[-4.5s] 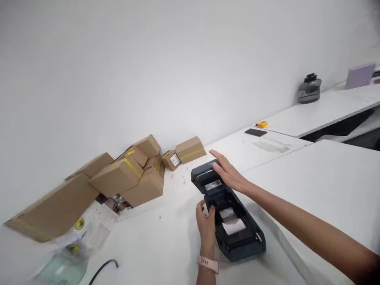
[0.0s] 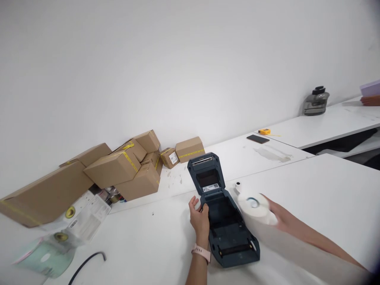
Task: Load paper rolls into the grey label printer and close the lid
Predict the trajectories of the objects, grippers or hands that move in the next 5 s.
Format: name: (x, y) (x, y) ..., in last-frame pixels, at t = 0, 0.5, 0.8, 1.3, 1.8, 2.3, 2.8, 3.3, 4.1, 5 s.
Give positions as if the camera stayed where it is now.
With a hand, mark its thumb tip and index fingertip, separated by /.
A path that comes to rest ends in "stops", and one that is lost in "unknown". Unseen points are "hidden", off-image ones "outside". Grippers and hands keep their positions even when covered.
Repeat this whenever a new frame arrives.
grey label printer: (224, 218) (221, 212) (221, 212) (221, 211) (226, 222) (228, 226) (228, 226) (229, 227) (227, 228) (229, 225)
large white label roll: (254, 208) (218, 213) stops
left hand: (204, 204)/(196, 198) (203, 204)/(196, 198) (205, 204)/(203, 199) (211, 225)/(202, 217) (191, 232)/(189, 221) (217, 236)/(203, 228) (217, 235)/(206, 226) (248, 278)/outside (200, 246)/(204, 243) (210, 246)/(204, 233)
right hand: (256, 221)/(246, 198) (228, 225)/(215, 207) (223, 224)/(213, 207) (219, 152)/(214, 152) (233, 198)/(226, 206) (244, 224)/(243, 209) (244, 225)/(241, 210) (260, 234)/(244, 222) (235, 239)/(226, 231) (255, 236)/(246, 217)

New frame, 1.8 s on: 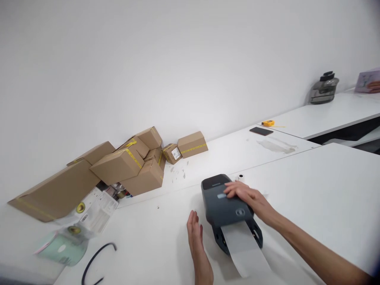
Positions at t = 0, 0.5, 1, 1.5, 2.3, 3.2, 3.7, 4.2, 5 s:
grey label printer: (229, 211) (231, 215) (231, 216) (232, 216) (230, 217) (231, 214) (225, 206) stops
left hand: (194, 222)/(193, 212) (220, 225)/(206, 218) (220, 224)/(210, 216) (251, 262)/(267, 282) (203, 235)/(208, 232) (214, 234)/(208, 223) (202, 192)/(199, 188) (209, 196)/(205, 191) (210, 197)/(200, 188)
right hand: (236, 189)/(228, 197) (246, 213)/(246, 199) (246, 214)/(244, 200) (262, 222)/(246, 211) (238, 227)/(229, 220) (258, 225)/(249, 207) (221, 161)/(217, 152) (211, 145)/(209, 147) (226, 214)/(217, 199)

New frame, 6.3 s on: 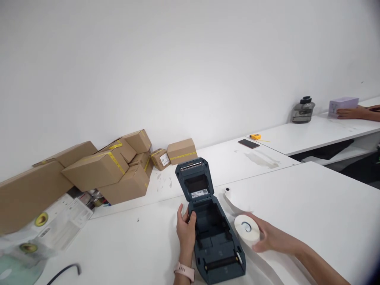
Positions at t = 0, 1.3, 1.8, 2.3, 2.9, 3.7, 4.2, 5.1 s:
grey label printer: (213, 226) (207, 224) (210, 227) (210, 229) (210, 226) (213, 231) (213, 235) (214, 236)
large white label roll: (247, 230) (242, 218) stops
small white paper roll: (228, 193) (210, 231) (209, 227) (208, 224) (210, 234) hidden hidden hidden
left hand: (193, 210)/(182, 205) (193, 213)/(184, 204) (197, 214)/(192, 206) (214, 250)/(213, 233) (227, 284)/(238, 284) outside outside/(213, 260) unknown
right hand: (253, 250)/(234, 218) (215, 238)/(205, 234) unknown

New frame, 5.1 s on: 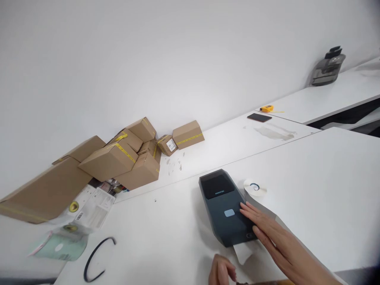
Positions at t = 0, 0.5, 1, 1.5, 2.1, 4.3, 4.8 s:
grey label printer: (228, 209) (228, 210) (227, 208) (226, 208) (227, 206) (223, 200) (224, 200)
right hand: (254, 229)/(241, 209) (254, 230)/(241, 212) (239, 227)/(228, 212) (237, 228)/(228, 212) (242, 201)/(232, 180) unknown

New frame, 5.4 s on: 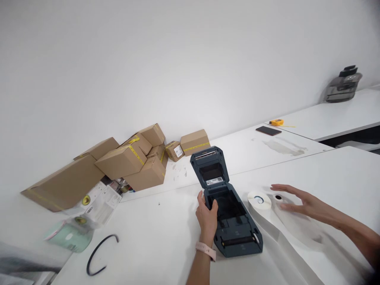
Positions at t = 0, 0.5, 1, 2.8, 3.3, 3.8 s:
grey label printer: (227, 209) (227, 209) (226, 211) (225, 209) (227, 214) (229, 218)
large white label roll: (259, 203) (259, 204) (223, 202) (222, 208) hidden hidden
left hand: (213, 199)/(203, 191) (210, 201)/(204, 190) (210, 201)/(213, 197) unknown
right hand: (279, 199)/(271, 187) (265, 214)/(253, 193) (229, 213)/(215, 195) (215, 153)/(208, 157) (246, 226)/(233, 218) (250, 239)/(237, 232)

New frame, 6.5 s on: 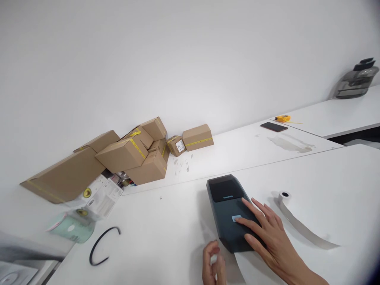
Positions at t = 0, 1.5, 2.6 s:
grey label printer: (234, 214) (233, 210) (230, 202)
left hand: (215, 250)/(214, 241) (206, 204)/(204, 196) (213, 197)/(204, 186)
right hand: (247, 233)/(238, 220) (233, 171)/(229, 154) (229, 211)/(217, 194)

